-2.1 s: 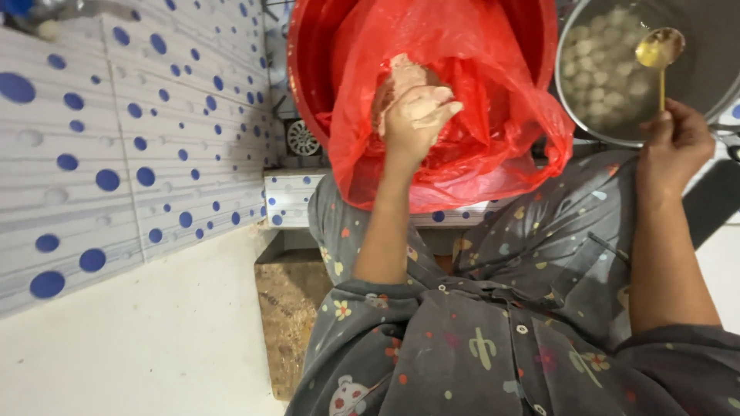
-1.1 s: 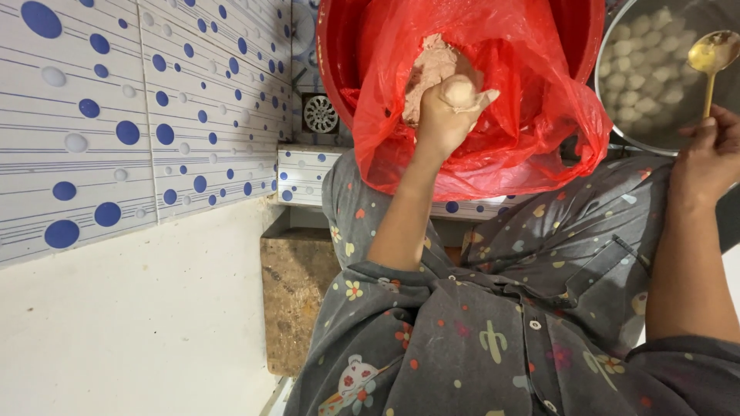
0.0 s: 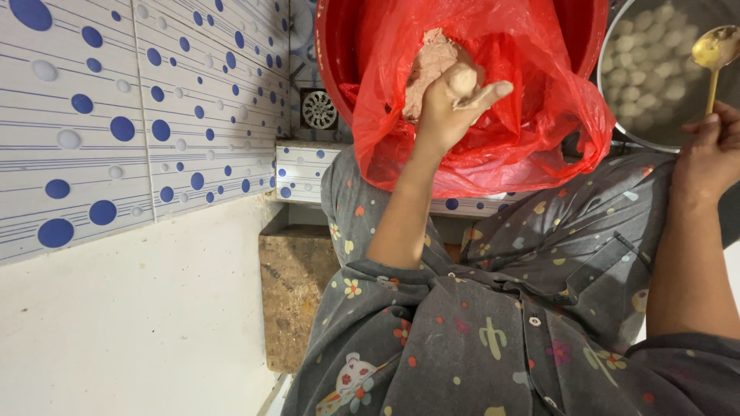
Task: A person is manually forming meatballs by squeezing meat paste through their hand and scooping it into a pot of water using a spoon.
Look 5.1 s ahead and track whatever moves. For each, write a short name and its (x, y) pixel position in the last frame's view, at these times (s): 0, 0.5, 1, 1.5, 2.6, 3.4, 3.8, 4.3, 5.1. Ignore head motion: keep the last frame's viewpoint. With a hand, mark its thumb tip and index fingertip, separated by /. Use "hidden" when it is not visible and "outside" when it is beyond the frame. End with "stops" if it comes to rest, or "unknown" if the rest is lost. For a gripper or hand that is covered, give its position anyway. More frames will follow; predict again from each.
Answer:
gold metal spoon: (715, 68) (716, 68) (725, 67) (551, 63) (575, 91) (687, 49) (518, 105) (476, 125) (482, 145)
handful of pink meat paste: (460, 84) (465, 90) (469, 88) (467, 93) (451, 96) (452, 88) (456, 103) (446, 114) (460, 112)
round raw meatball: hidden hidden hidden (465, 87) (554, 68) hidden hidden hidden hidden
left hand: (498, 89)/(480, 92) (503, 96)/(489, 74) (488, 79)/(487, 85) (503, 99)/(486, 81) (469, 89)/(460, 104) (479, 81)/(452, 100) (474, 79)/(445, 90) (452, 78)/(437, 89) (447, 69)/(462, 78)
right hand: (717, 116)/(710, 104) (717, 115)/(707, 103) (724, 117)/(710, 106) (601, 114)/(589, 98) (618, 127)/(609, 134) (706, 89)/(698, 83) (549, 142)/(542, 134) (502, 163)/(494, 152) (511, 183)/(501, 167)

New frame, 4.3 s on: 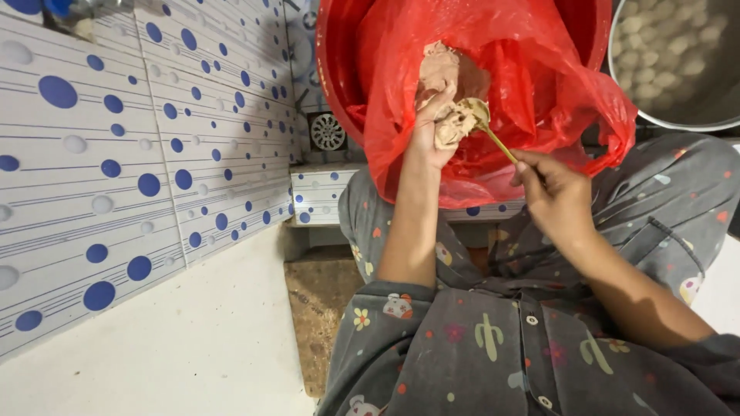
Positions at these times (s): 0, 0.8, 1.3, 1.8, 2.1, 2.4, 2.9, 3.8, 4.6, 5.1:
gold metal spoon: (488, 132) (497, 152) (495, 166) (515, 116) (648, 49) (733, 44) (732, 41) (720, 41) stops
handful of pink meat paste: (456, 124) (469, 120) (469, 114) (469, 119) (471, 116) (469, 106) (473, 115) (467, 116) (466, 120) (463, 112)
left hand: (457, 88)/(444, 101) (451, 81)/(467, 86) (439, 92)/(463, 92) (439, 96)/(462, 96) (474, 86)/(470, 87) (498, 107)/(481, 101) (502, 102)/(495, 102) (500, 114)/(485, 100) (507, 118)/(483, 116) (496, 107)/(480, 110)
right hand: (520, 166)/(511, 156) (533, 186)/(520, 171) (552, 204)/(534, 192) (590, 166)/(564, 142) (689, 103)/(679, 99) outside/(735, 85) (736, 94)/(726, 78) (726, 89)/(719, 78) stops

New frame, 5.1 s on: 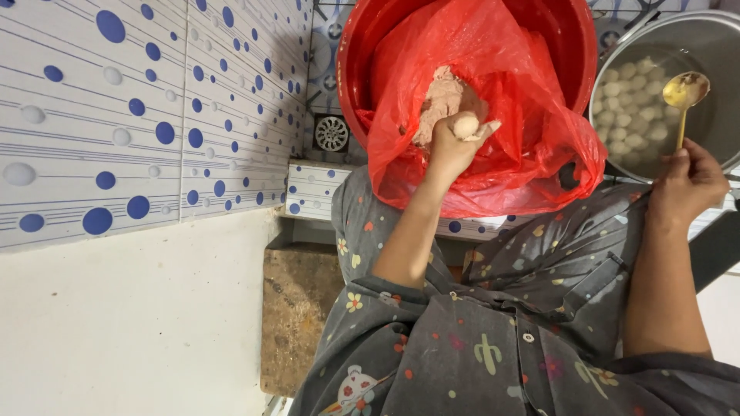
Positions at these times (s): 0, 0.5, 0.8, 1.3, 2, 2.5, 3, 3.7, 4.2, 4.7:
gold metal spoon: (684, 109) (683, 108) (685, 108) (687, 109) (690, 108) (599, 98) (507, 125) (542, 129) (663, 115) (633, 99)
handful of pink meat paste: (465, 128) (474, 123) (473, 131) (482, 136) (484, 133) (482, 136) (470, 139) (468, 134) (466, 132) (472, 129)
round raw meatball: hidden hidden hidden hidden hidden (482, 134) (465, 132) (521, 110) (644, 106) hidden
left hand: (494, 128)/(479, 129) (505, 131)/(495, 116) (501, 133)/(488, 127) (504, 127)/(493, 144) (510, 139)/(495, 142) (517, 147)/(505, 129) (502, 142)/(496, 119) (478, 135)/(475, 136) (481, 126)/(465, 141) (488, 120)/(473, 136)
right hand: (684, 151)/(678, 138) (684, 150)/(678, 138) (685, 152)/(680, 136) (686, 152)/(685, 138) (688, 154)/(687, 140) (637, 148)/(630, 136) (564, 171)/(543, 150) (588, 155)/(580, 152) (682, 136)/(675, 127) (661, 135)/(655, 130)

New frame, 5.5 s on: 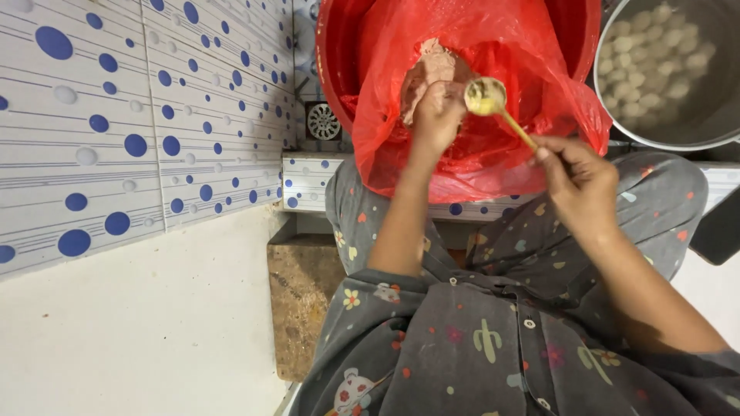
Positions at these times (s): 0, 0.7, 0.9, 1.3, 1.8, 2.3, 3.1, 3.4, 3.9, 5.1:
gold metal spoon: (502, 113) (666, 82) (695, 93) (693, 91) (679, 89) (682, 93) (711, 76) (738, 55) (725, 57) (723, 62)
handful of pink meat paste: (446, 104) (442, 90) (460, 100) (460, 105) (471, 111) (450, 95) (445, 95) (448, 97) stops
left hand: (459, 93)/(462, 92) (460, 75)/(448, 93) (473, 94)/(459, 98) (475, 104)/(470, 91) (485, 106)/(487, 97) (465, 105)/(458, 94) (477, 76)/(456, 64) (480, 78)/(456, 65) (472, 77)/(460, 71) (480, 85)/(464, 86)
right hand: (539, 151)/(532, 140) (683, 128)/(677, 110) (702, 154)/(693, 142) (691, 148)/(690, 135) (684, 142)/(681, 131) (686, 146)/(683, 135) (706, 130)/(702, 119) (721, 113)/(716, 99) (713, 111)/(709, 98) (718, 113)/(722, 97)

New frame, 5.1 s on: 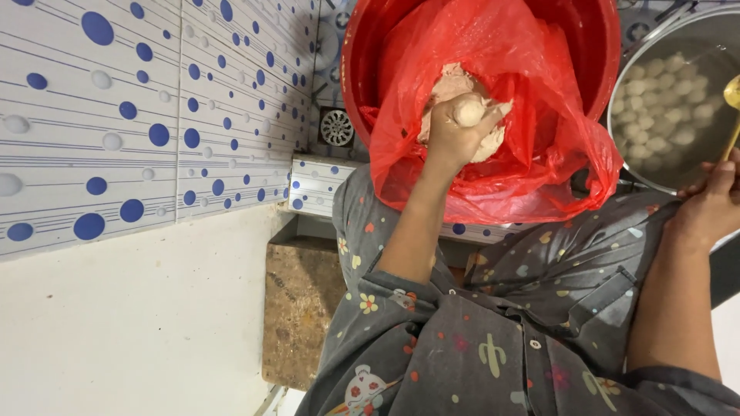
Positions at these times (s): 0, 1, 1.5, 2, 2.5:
gold metal spoon: (737, 116) (736, 115) (732, 112) (734, 116) (725, 156)
handful of pink meat paste: (474, 121) (479, 117) (482, 118) (484, 111) (486, 112)
left hand: (505, 111)/(490, 110) (511, 107)/(497, 113) (512, 114)/(502, 99) (508, 85)/(508, 98) (517, 104)/(496, 113)
right hand: (728, 164)/(733, 149) (728, 168)/(734, 151) (730, 164)/(710, 163) (727, 167)/(717, 161) (722, 167)/(704, 174)

